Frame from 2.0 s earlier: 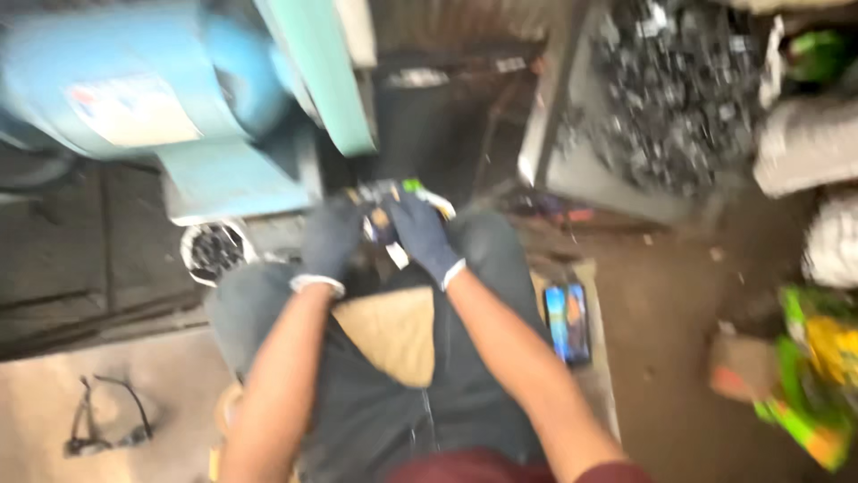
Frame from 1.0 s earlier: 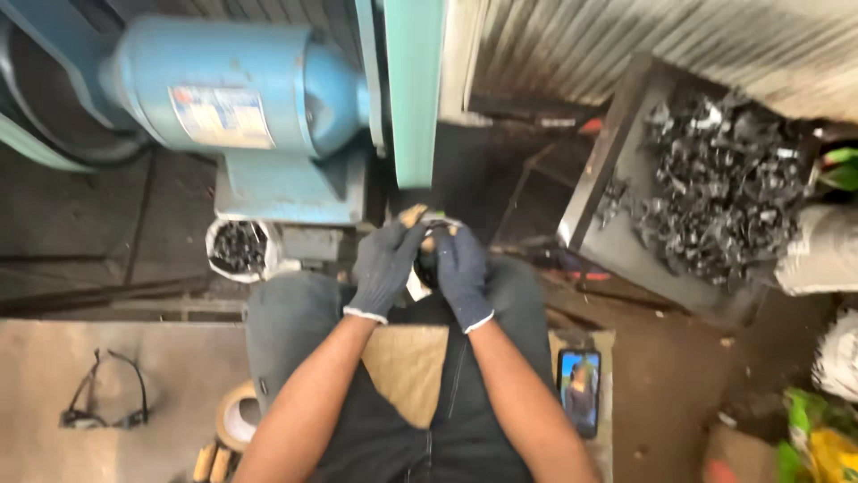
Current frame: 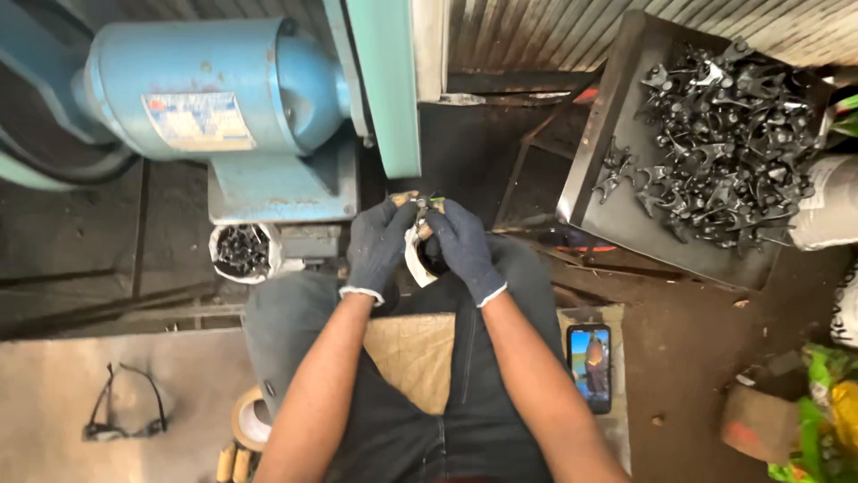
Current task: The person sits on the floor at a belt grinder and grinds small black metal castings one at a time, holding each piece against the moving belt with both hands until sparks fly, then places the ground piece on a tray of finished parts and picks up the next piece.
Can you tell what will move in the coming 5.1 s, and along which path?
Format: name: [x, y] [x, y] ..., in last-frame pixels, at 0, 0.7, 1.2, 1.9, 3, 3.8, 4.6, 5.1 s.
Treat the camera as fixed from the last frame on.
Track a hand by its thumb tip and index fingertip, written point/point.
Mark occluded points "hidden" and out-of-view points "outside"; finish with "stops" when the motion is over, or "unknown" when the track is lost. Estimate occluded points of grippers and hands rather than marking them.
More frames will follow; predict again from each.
small black forked metal casting: [422, 204] [417, 196] [431, 208] [420, 217] [428, 201] [420, 221] [406, 205] [435, 208]
left hand: [412, 203]/[415, 200] [411, 192]/[406, 209] [421, 219]/[419, 206] [403, 219]/[397, 210] [418, 205]/[413, 209] [410, 216]/[401, 211] [396, 212]/[406, 216] [421, 215]/[424, 215]
right hand: [432, 215]/[432, 212] [429, 202]/[426, 200] [440, 221]/[444, 216] [428, 226]/[422, 224] [440, 204]/[436, 209] [418, 236]/[433, 211] [397, 215]/[391, 207] [430, 231]/[418, 198]

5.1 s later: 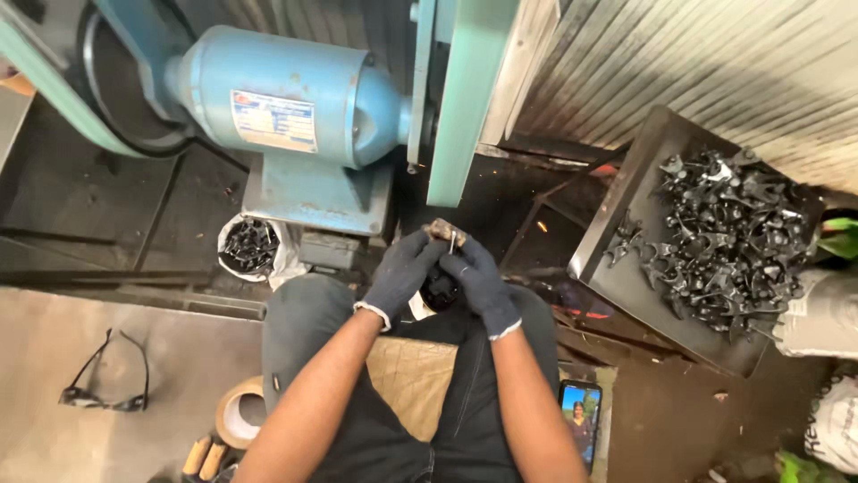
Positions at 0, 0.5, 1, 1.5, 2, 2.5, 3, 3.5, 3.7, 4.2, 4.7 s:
small black forked metal casting: [452, 241] [441, 219] [438, 224] [452, 239] [460, 214] hidden hidden hidden hidden hidden hidden
small black forked metal casting: hidden hidden hidden hidden hidden [621, 242] [582, 272] [455, 273] [434, 238] [444, 220] [438, 229]
left hand: [438, 245]/[439, 246] [430, 221]/[430, 227] [425, 237]/[434, 242] [441, 247]/[439, 253] [451, 233]/[464, 227] [452, 278]/[444, 280] [472, 293]/[471, 264] [445, 288]/[448, 245] [430, 246]/[411, 250] [440, 222]/[433, 230] [429, 234]/[420, 240]
right hand: [444, 261]/[439, 229] [433, 230]/[428, 221] [433, 238]/[425, 226] [451, 255]/[452, 230] [469, 200]/[472, 189] [600, 255]/[614, 247] [584, 269]/[604, 266] [456, 286]/[451, 274] [441, 246]/[433, 243] [454, 227]/[451, 226] [444, 236]/[438, 230]

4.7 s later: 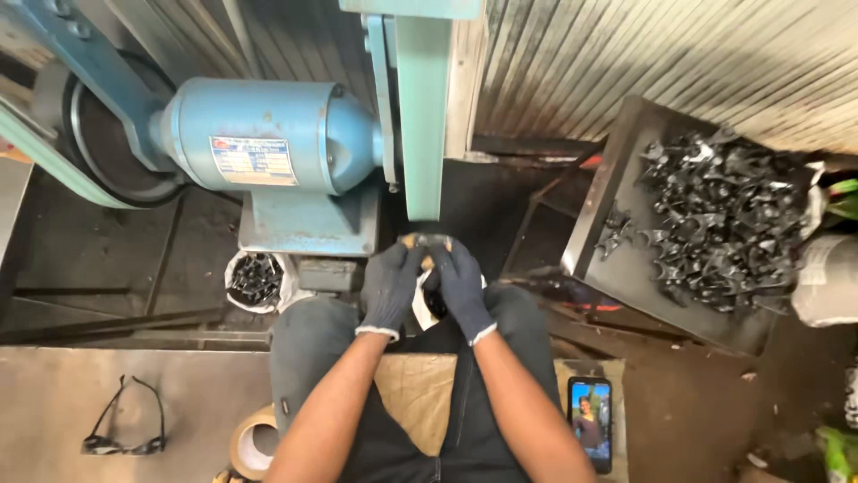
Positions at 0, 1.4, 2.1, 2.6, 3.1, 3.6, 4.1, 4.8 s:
small black forked metal casting: [430, 241] [423, 235] [441, 243] [440, 250] [426, 253] [428, 236] [449, 234] [438, 286]
left hand: [421, 248]/[415, 254] [415, 237]/[411, 248] [433, 249]/[426, 259] [433, 264]/[426, 249] [418, 254]/[412, 255] [416, 254]/[414, 243] [443, 243]/[439, 249] [433, 283]/[441, 281]
right hand: [437, 248]/[431, 243] [430, 242]/[430, 243] [444, 255]/[452, 255] [440, 262]/[438, 254] [431, 255]/[433, 258] [434, 241]/[432, 243] [462, 228]/[455, 230] [433, 302]/[428, 268]

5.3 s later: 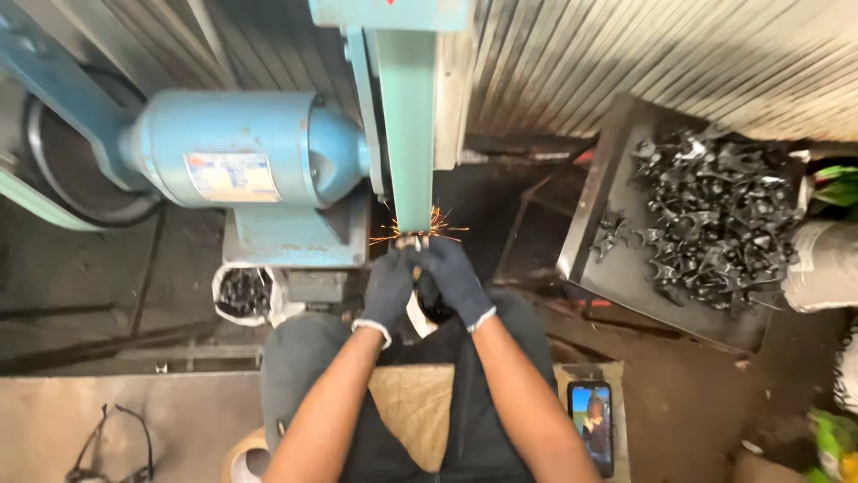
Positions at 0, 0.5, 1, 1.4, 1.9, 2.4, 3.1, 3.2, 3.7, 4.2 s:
small black forked metal casting: [417, 243] [435, 259] [418, 239] [425, 263] [436, 250] [439, 253] hidden hidden hidden hidden
small black forked metal casting: [605, 240] [605, 240] [605, 240] [605, 240] [605, 240] [605, 240] [605, 240] [600, 239] [467, 300] [457, 325]
left hand: [406, 258]/[411, 266] [426, 268]/[429, 262] [417, 249]/[407, 245] [414, 264]/[425, 270] [422, 255]/[426, 258] [427, 265]/[422, 272] [425, 275]/[416, 278] [431, 284]/[421, 286] [450, 316]/[457, 304] [452, 324]/[460, 294]
right hand: [414, 260]/[404, 251] [433, 279]/[430, 246] [421, 260]/[415, 235] [417, 280]/[411, 260] [424, 268]/[420, 248] [446, 252]/[449, 237] [562, 243]/[582, 228] [584, 249]/[603, 231] [475, 305]/[477, 281] [585, 441]/[638, 414]

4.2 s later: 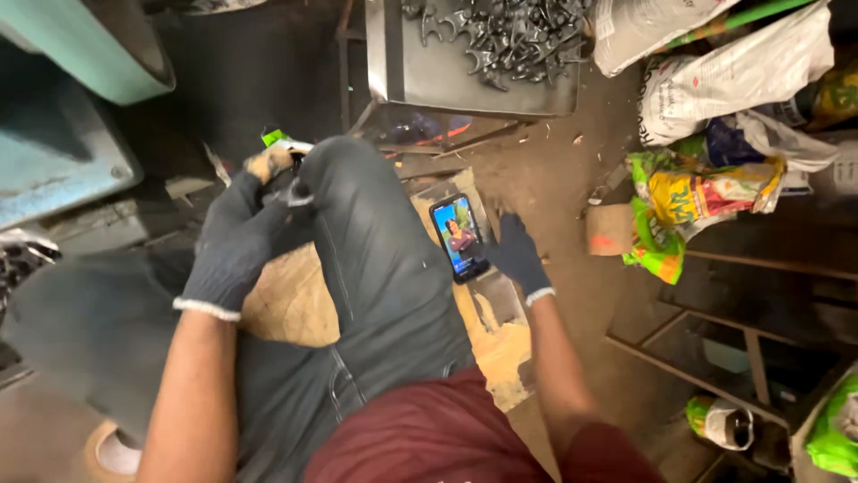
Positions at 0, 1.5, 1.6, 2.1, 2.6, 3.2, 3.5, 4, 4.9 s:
small black forked metal casting: [291, 196] [293, 218] [292, 213] [250, 176] [177, 127] [250, 136] [183, 116] [246, 137] [199, 117]
left hand: [289, 199]/[284, 162] [272, 218]/[257, 173] [270, 221]/[258, 178] [241, 205]/[223, 181] [182, 153]/[194, 172] [252, 145]/[249, 163] [192, 135]/[195, 146] [250, 142]/[241, 142] [205, 130]/[214, 146]
right hand: [472, 246]/[505, 203] [376, 174]/[364, 153] [307, 195]/[308, 178] [274, 187]/[270, 188] [212, 142]/[209, 142] [277, 146]/[271, 132] [225, 129]/[217, 126] [277, 137]/[272, 121] [241, 135]/[235, 136]

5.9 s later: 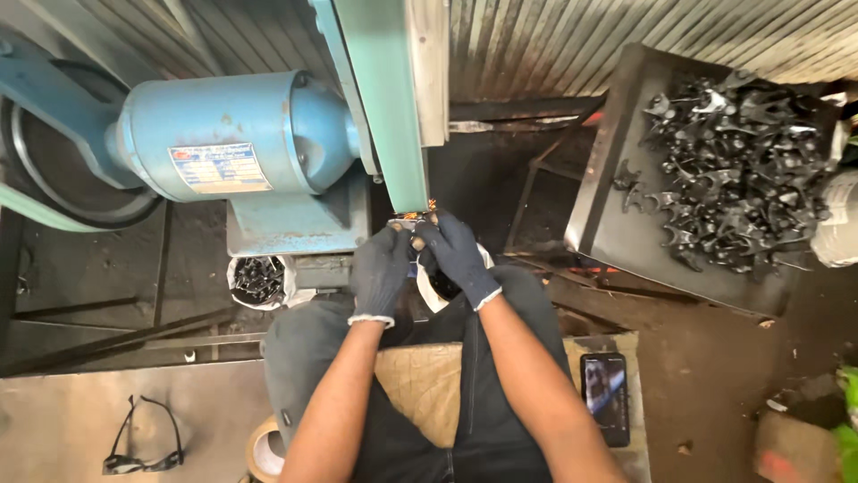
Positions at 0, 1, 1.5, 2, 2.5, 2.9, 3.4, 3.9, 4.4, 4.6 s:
small black forked metal casting: [409, 221] [456, 218] [434, 278] [418, 225] [436, 239] [429, 222] [422, 224] [442, 241] [446, 209] [433, 213]
left hand: [405, 232]/[402, 236] [442, 225]/[439, 228] [426, 272]/[432, 272] [410, 232]/[419, 235] [423, 244]/[423, 243] [419, 229]/[418, 227] [414, 231]/[424, 234] [434, 249]/[432, 255] [439, 230]/[451, 219] [425, 238]/[431, 229]
right hand: [426, 230]/[425, 229] [460, 226]/[456, 216] [434, 300]/[423, 263] [413, 234]/[408, 232] [427, 255]/[421, 228] [421, 245]/[415, 219] [414, 234]/[409, 226] [446, 245]/[448, 226] [449, 187]/[447, 180] [460, 211]/[456, 194]

